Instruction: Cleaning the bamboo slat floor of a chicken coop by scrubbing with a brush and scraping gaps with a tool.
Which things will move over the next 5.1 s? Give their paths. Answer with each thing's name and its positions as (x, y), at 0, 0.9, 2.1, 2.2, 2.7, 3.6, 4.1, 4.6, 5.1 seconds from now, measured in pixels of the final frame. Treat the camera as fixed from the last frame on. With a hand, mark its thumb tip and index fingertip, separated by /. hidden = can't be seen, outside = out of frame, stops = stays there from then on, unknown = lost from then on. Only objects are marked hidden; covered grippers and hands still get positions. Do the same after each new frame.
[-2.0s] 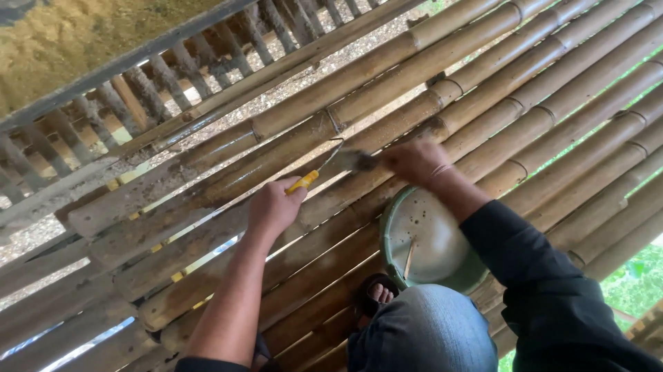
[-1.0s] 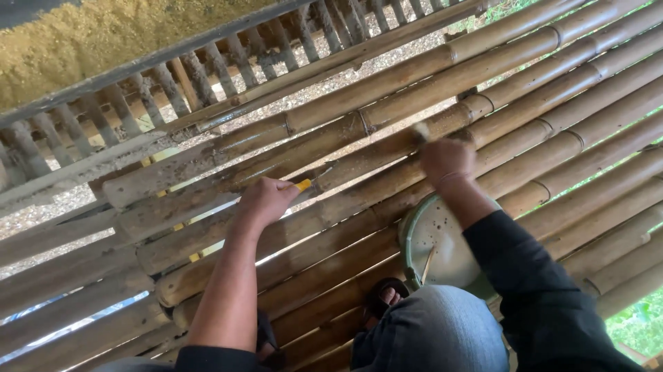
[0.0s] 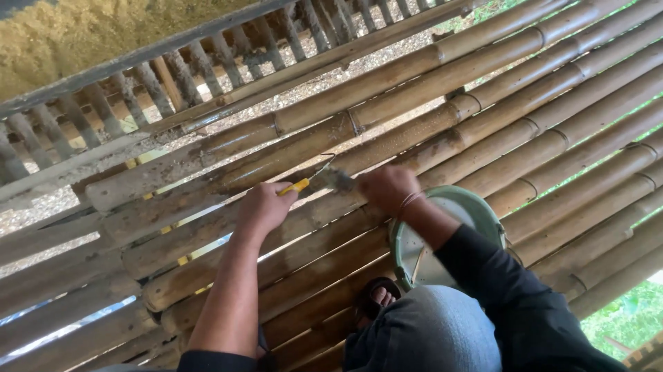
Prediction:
yellow-handled hook scraper: (304, 183) (289, 192) (294, 192) (298, 191) (303, 190) (308, 188) (310, 182) (308, 191) (307, 184)
red-handled paintbrush: (345, 183) (415, 124) (446, 120) (414, 140) (451, 127) (464, 121) (345, 178) (465, 118) (366, 161)
left hand: (297, 199)/(297, 191) (282, 207)/(281, 199) (288, 206)/(288, 200) (292, 203)/(293, 198) (297, 203)/(295, 195) (306, 203)/(302, 193) (304, 196)/(301, 188) (302, 202)/(301, 194) (300, 196)/(299, 188)
right hand: (374, 188)/(379, 195) (429, 140)/(432, 143) (461, 134)/(462, 143) (423, 163)/(424, 170) (465, 133)/(468, 139) (483, 126)/(483, 133) (365, 196)/(367, 195) (479, 129)/(480, 137) (386, 162)/(384, 160)

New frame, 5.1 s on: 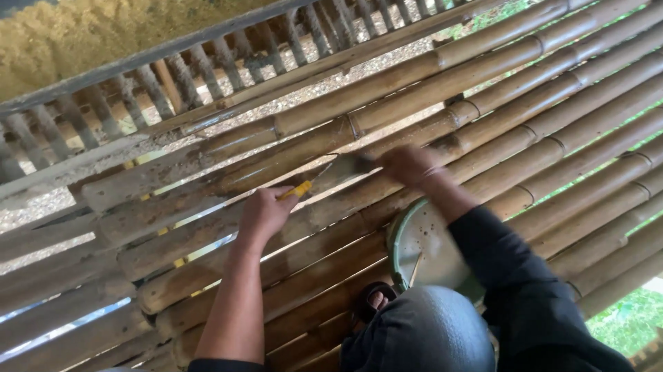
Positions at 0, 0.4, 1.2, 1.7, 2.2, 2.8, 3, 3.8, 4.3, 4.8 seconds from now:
yellow-handled hook scraper: (305, 187) (305, 194) (306, 191) (300, 195) (298, 188) (309, 193) (315, 192) (325, 192) (323, 194) (329, 195)
red-handled paintbrush: (364, 164) (433, 127) (408, 150) (416, 153) (324, 199) (403, 167) (352, 199) (367, 190) (440, 147) (472, 149)
left hand: (298, 199)/(296, 191) (302, 205)/(300, 197) (302, 204)/(300, 196) (292, 208)/(292, 199) (291, 202)/(290, 192) (305, 204)/(303, 196) (309, 204)/(309, 195) (321, 205)/(318, 196) (317, 207)/(313, 199) (324, 208)/(323, 199)
right hand: (383, 166)/(382, 164) (427, 147)/(432, 154) (410, 170)/(412, 178) (439, 156)/(437, 160) (341, 205)/(349, 208) (415, 167)/(420, 175) (362, 201)/(372, 199) (373, 188)/(381, 190) (454, 148)/(458, 157) (483, 157)/(487, 149)

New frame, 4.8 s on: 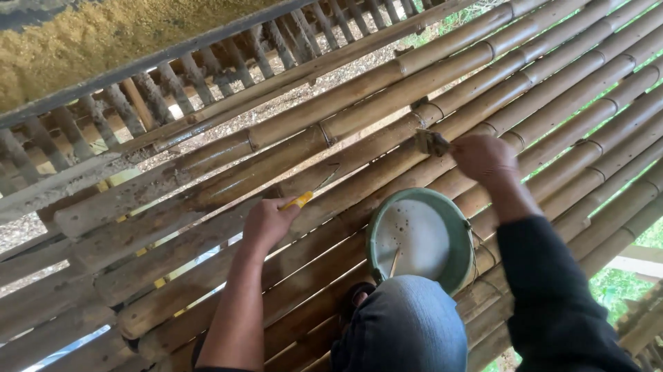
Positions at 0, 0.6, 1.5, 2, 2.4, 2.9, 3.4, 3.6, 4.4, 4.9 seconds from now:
yellow-handled hook scraper: (306, 197) (309, 199) (308, 198) (306, 198) (311, 195) (309, 199) (305, 193) (299, 196) (290, 195) (272, 192)
red-handled paintbrush: (437, 145) (438, 227) (392, 164) (424, 150) (377, 177) (448, 139) (367, 189) (427, 146) (406, 149) (315, 205)
left hand: (301, 210)/(300, 202) (304, 211)/(304, 203) (306, 209)/(303, 204) (302, 211)/(300, 202) (306, 207)/(304, 200) (305, 212)/(304, 203) (301, 204)/(300, 197) (295, 208)/(294, 200) (287, 208)/(287, 200) (265, 204)/(265, 199)
right hand: (447, 150)/(451, 144) (466, 236)/(461, 228) (403, 160)/(408, 168) (443, 141)/(449, 148) (392, 174)/(395, 179) (462, 141)/(467, 149) (379, 182)/(385, 184) (435, 146)/(448, 150) (421, 144)/(428, 150) (329, 198)/(340, 197)

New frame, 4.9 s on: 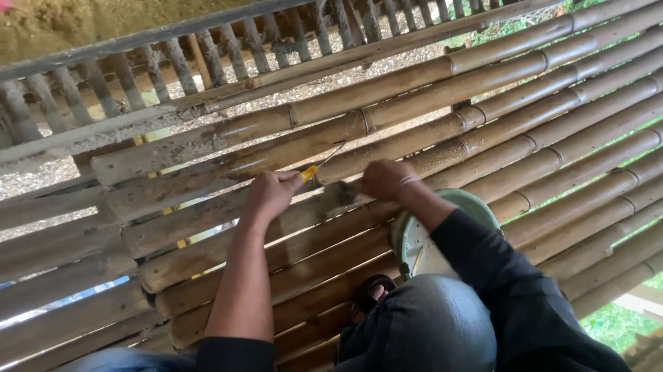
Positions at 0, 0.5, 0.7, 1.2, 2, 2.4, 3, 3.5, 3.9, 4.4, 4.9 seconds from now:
yellow-handled hook scraper: (311, 172) (300, 168) (294, 169) (299, 172) (298, 171) (299, 177) (305, 171) (310, 209) (332, 221) (341, 222) (264, 213)
red-handled paintbrush: (346, 192) (328, 189) (353, 172) (351, 177) (339, 174) (406, 157) (452, 240) (449, 241) (461, 248) (441, 236) (383, 221)
left hand: (304, 183)/(301, 178) (293, 175)/(292, 174) (289, 180)/(289, 176) (291, 179)/(292, 175) (294, 183)/(292, 178) (293, 187)/(293, 185) (296, 179)/(297, 175) (307, 220)/(294, 218) (333, 230)/(317, 228) (338, 232)/(325, 227) (253, 224)/(248, 217)
right hand: (363, 187)/(372, 188) (349, 191)/(356, 196) (377, 175)/(380, 182) (374, 186)/(382, 193) (364, 187)/(366, 192) (418, 165)/(417, 160) (467, 249)/(467, 252) (470, 251)/(471, 248) (478, 248)/(477, 251) (448, 232)/(444, 239) (405, 223)/(400, 220)

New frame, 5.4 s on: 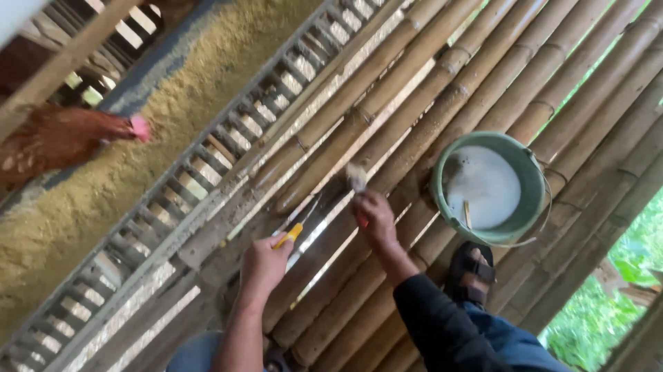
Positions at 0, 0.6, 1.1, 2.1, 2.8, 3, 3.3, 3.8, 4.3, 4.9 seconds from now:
yellow-handled hook scraper: (295, 230) (274, 216) (274, 221) (277, 224) (298, 230) (295, 239) (304, 234) (291, 250) (285, 256) (289, 246)
red-handled paintbrush: (358, 186) (341, 203) (346, 204) (312, 242) (354, 212) (349, 216) (352, 224) (360, 223) stops
left hand: (295, 240)/(288, 237) (265, 226)/(268, 224) (266, 232)/(269, 233) (271, 241)/(272, 223) (294, 248)/(296, 241) (293, 252)/(293, 250) (304, 248)/(302, 243) (289, 263)/(286, 255) (282, 270)/(280, 261) (287, 260)/(286, 262)
right hand: (357, 208)/(354, 200) (341, 223)/(338, 219) (345, 225)/(344, 221) (312, 259)/(312, 255) (355, 219)/(358, 216) (354, 226)/(355, 221) (354, 235)/(354, 233) (363, 230)/(365, 228) stops

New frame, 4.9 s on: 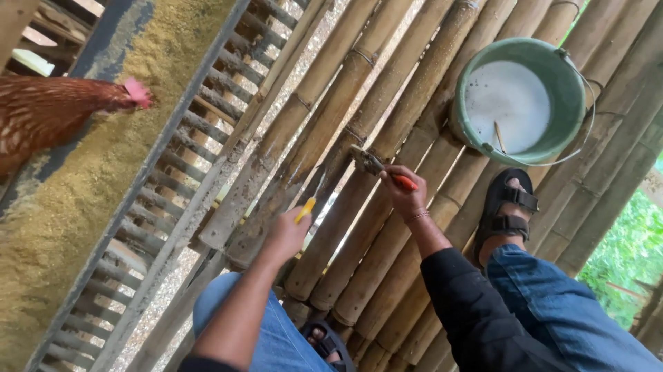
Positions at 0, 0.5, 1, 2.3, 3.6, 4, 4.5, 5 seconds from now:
yellow-handled hook scraper: (309, 205) (308, 203) (316, 204) (324, 223) (323, 210) (310, 219) (306, 223) (300, 225)
red-handled paintbrush: (377, 167) (378, 167) (377, 166) (377, 166) (389, 155) (383, 157) (379, 157) (339, 194)
left hand: (310, 218)/(310, 222) (307, 215)/(310, 222) (321, 218)/(313, 214) (323, 237)/(318, 226) (312, 227)/(316, 210) (300, 235)/(306, 218) (295, 238)/(302, 221) (302, 240)/(296, 226)
right hand: (380, 174)/(383, 171) (382, 174)/(383, 172) (381, 174)/(383, 171) (381, 173)/(384, 171) (392, 162)/(395, 159) (386, 164)/(388, 162) (382, 164)/(385, 162) (342, 211)/(341, 206)

